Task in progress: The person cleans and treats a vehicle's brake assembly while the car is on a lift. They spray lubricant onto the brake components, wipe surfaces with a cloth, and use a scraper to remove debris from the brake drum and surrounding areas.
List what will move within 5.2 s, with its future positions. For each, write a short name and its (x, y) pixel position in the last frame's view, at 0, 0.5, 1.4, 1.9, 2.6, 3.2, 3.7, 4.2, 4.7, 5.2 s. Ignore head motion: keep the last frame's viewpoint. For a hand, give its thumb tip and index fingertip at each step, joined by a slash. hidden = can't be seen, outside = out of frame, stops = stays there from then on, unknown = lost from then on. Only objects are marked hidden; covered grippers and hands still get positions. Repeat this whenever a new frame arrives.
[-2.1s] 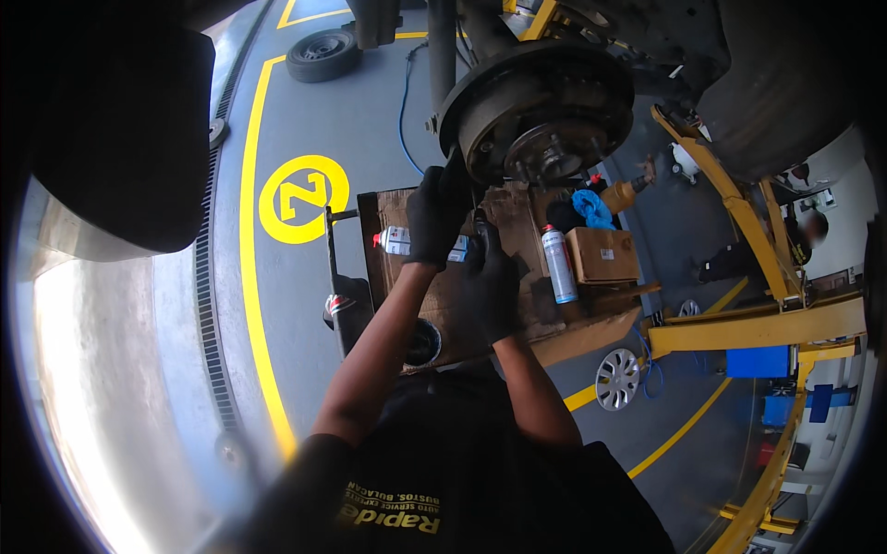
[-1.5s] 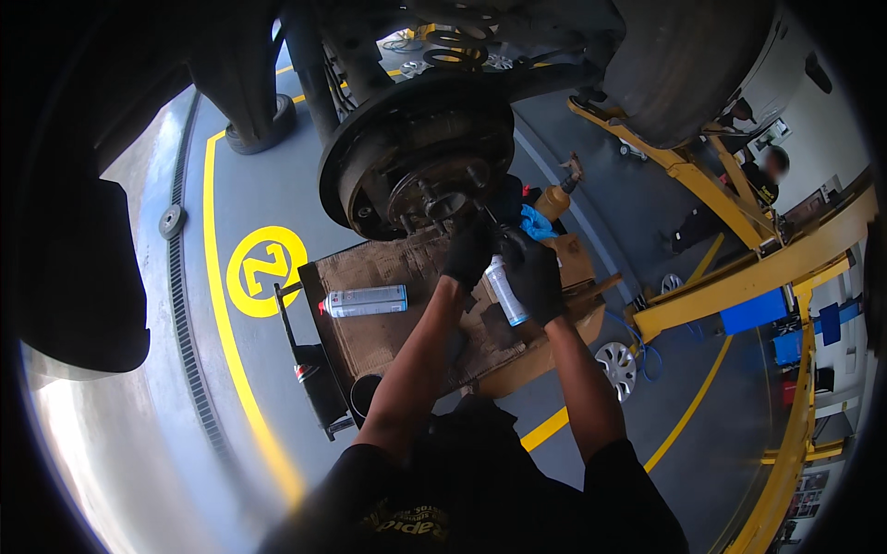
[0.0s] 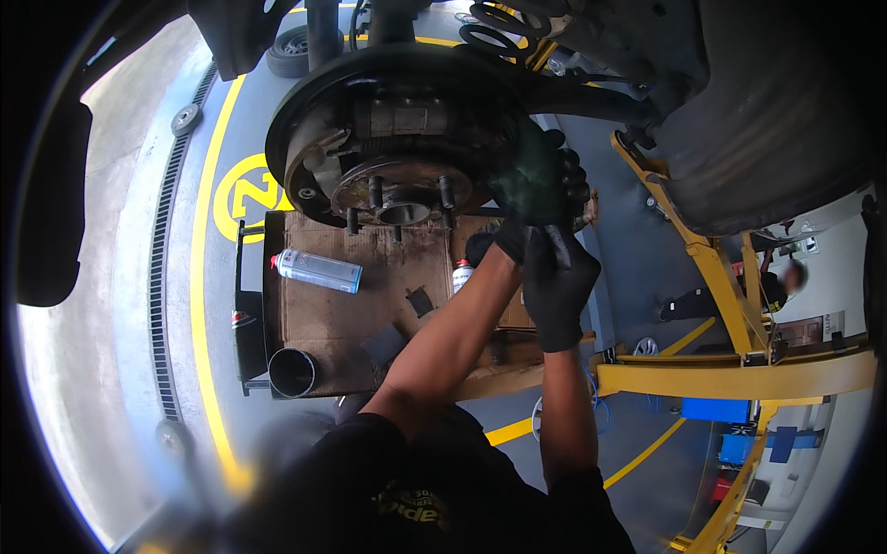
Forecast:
flat screwdriver with dark handle: (554, 235) (540, 246) (550, 208) (529, 220) (505, 232) (540, 224) (501, 244) (358, 253) (547, 333) (548, 148)
dirty green cloth: (534, 169) (531, 192) (555, 135) (529, 124) (512, 210) (542, 171) (511, 210) (320, 251) (465, 309) (459, 132)
left hand: (533, 143)/(549, 158) (532, 210)/(535, 184) (546, 146)/(567, 130) (556, 117)/(578, 106) (492, 203)/(519, 188) (529, 180)/(550, 169) (512, 198)/(523, 195) (293, 238)/(308, 238) (458, 280)/(452, 256) (467, 115)/(456, 73)
right hand: (533, 233)/(536, 222) (542, 278)/(545, 257) (555, 239)/(557, 222) (555, 196)/(558, 181) (512, 247)/(515, 236) (544, 235)/(543, 225) (507, 257)/(508, 243) (366, 260)/(357, 247) (546, 349)/(549, 326) (565, 208)/(560, 158)

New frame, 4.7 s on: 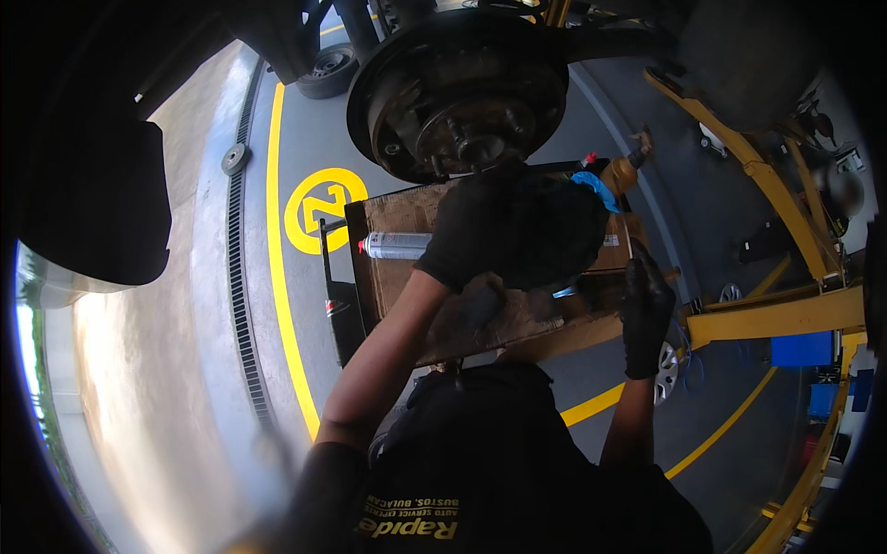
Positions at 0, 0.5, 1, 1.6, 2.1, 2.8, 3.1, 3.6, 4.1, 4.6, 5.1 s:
flat screwdriver with dark handle: (631, 251) (580, 65) (563, 57) (560, 55) hidden hidden hidden (462, 34) hidden hidden hidden
dirty green cloth: (552, 229) (506, 73) (516, 74) (508, 71) (409, 82) (472, 25) (534, 37) (440, 43) (546, 65) (526, 159) (411, 208)
left hand: (540, 201)/(529, 184) (509, 58)/(488, 30) (474, 84)/(442, 55) (485, 97)/(444, 59) (366, 161)/(320, 143) (521, 86)/(501, 36) (587, 110)/(581, 88) (444, 110)/(430, 65) (594, 110)/(595, 95) (553, 198)/(547, 177) (456, 232)/(452, 216)
right hand: (633, 264)/(631, 246) (611, 111)/(592, 70) (628, 110)/(586, 65) (597, 102)/(572, 58) (401, 148)/(415, 139) (598, 80)/(545, 37) (616, 124)/(596, 91) (531, 46)/(474, 12) (608, 139)/(613, 121) (530, 224)/(535, 213) (439, 255)/(439, 251)

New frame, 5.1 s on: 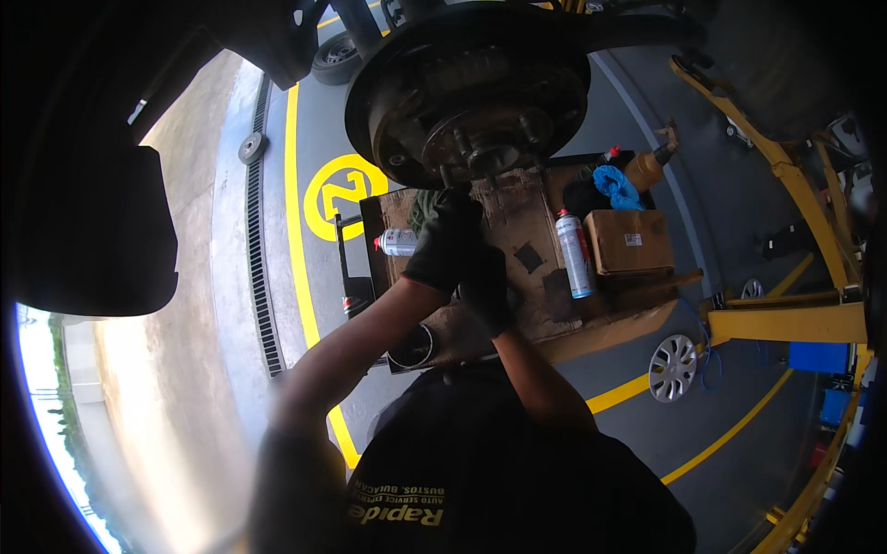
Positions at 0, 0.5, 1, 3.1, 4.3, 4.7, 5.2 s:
flat screwdriver with dark handle: hidden hidden (553, 124) (665, 243) hidden (482, 212) (585, 265)
dirty green cloth: (430, 208) (355, 119) (546, 42) (647, 183) (449, 201) (446, 203) (554, 205)
left hand: (476, 233)/(473, 216) (343, 141)/(352, 104) (585, 73)/(592, 62) (638, 170)/(649, 157) (505, 200)/(504, 200) (452, 220)/(438, 205) (543, 219)/(548, 207)
right hand: (459, 257)/(459, 252) (382, 174)/(367, 201) (604, 147)/(573, 107) (674, 283)/(672, 257) (488, 245)/(492, 245) (487, 230)/(484, 209) (579, 277)/(585, 255)

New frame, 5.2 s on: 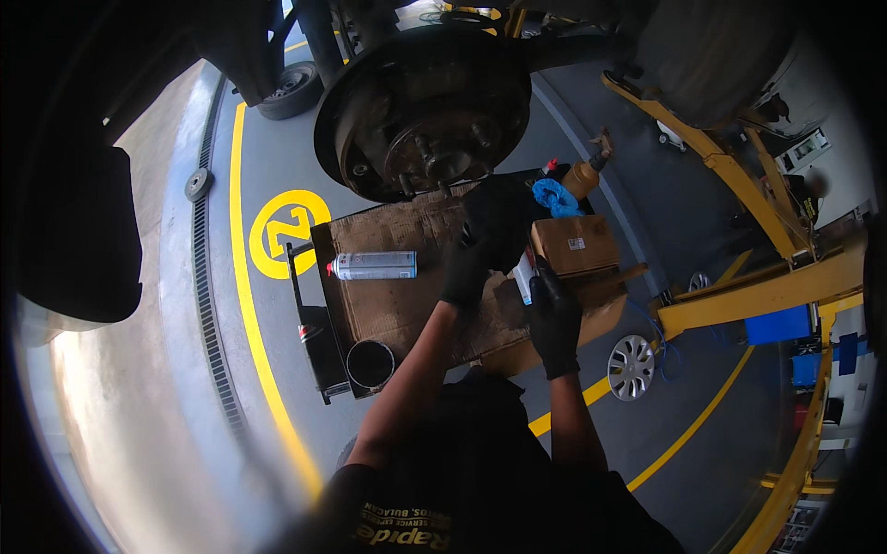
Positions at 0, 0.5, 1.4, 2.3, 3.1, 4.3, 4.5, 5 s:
flat screwdriver with dark handle: (535, 266) (514, 208) (491, 237) (441, 220) (428, 224) (409, 251) (401, 248) (417, 244)
dirty green cloth: (499, 215) (512, 180) (457, 215) (414, 220) (382, 217) (395, 209) (390, 212) (370, 187)
left hand: (490, 229)/(494, 218) (501, 194)/(504, 180) (442, 231)/(446, 217) (423, 219)/(416, 208) (370, 216)/(365, 205) (390, 210)/(377, 214) (382, 214)/(375, 214) (372, 204)/(356, 179)
right hand: (531, 277)/(533, 257) (512, 235)/(517, 213) (499, 258)/(502, 240) (468, 243)/(460, 220) (441, 259)/(435, 230) (417, 269)/(415, 239) (416, 272)/(413, 242) (435, 285)/(429, 245)

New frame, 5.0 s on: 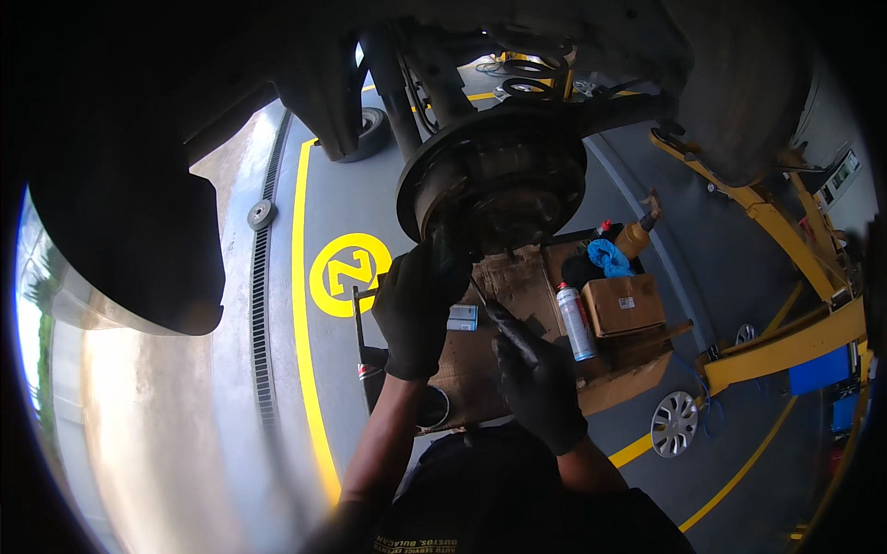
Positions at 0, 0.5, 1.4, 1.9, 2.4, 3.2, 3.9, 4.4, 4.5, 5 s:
flat screwdriver with dark handle: (488, 306) (535, 337) (573, 327) (488, 319) (550, 353) stops
dirty green cloth: (446, 252) (440, 232) (435, 141) (521, 388) (473, 402) (515, 387) stops
Würth brake cleaner spray can: (459, 317) (459, 317) (459, 317) (459, 317) (423, 329) (569, 254) (576, 248) (600, 209) (604, 208) (621, 270)
left hand: (446, 265)/(434, 243) (433, 224)/(413, 214) (445, 170)/(443, 135) (517, 377)/(506, 375) (445, 414)/(432, 390) (533, 393)/(529, 356) (500, 373)/(504, 355) (496, 377)/(502, 363) (495, 379)/(501, 365) (426, 375)/(432, 360)
right hand: (498, 340)/(494, 305) (549, 365)/(546, 336) (587, 354)/(591, 325) (492, 325)/(485, 308) (424, 342)/(430, 307) (550, 238)/(558, 181) (551, 232)/(557, 177) (566, 191)/(577, 128) (574, 183)/(582, 124) (593, 248)/(600, 202)

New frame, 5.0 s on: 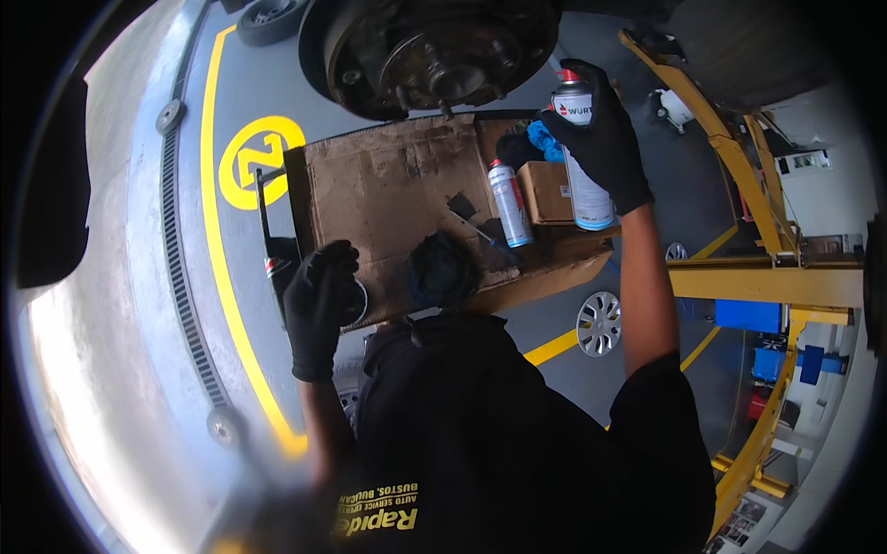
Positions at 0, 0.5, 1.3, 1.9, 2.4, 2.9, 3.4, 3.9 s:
Würth brake cleaner spray can: (583, 152) (493, 247) stops
left hand: (336, 266)/(344, 246) (281, 361)/(280, 348) (318, 378)/(318, 363) (309, 388)/(308, 373) (302, 376)/(301, 362) (306, 318)/(306, 305) (386, 329)/(379, 310) (377, 313)/(380, 299)
right hand: (553, 120)/(570, 72) (415, 258)/(409, 244) (346, 312)/(344, 308) (344, 309)/(346, 306) (350, 297)/(355, 287) (352, 287)/(350, 280) (382, 305)/(374, 307) (396, 304)/(384, 296)

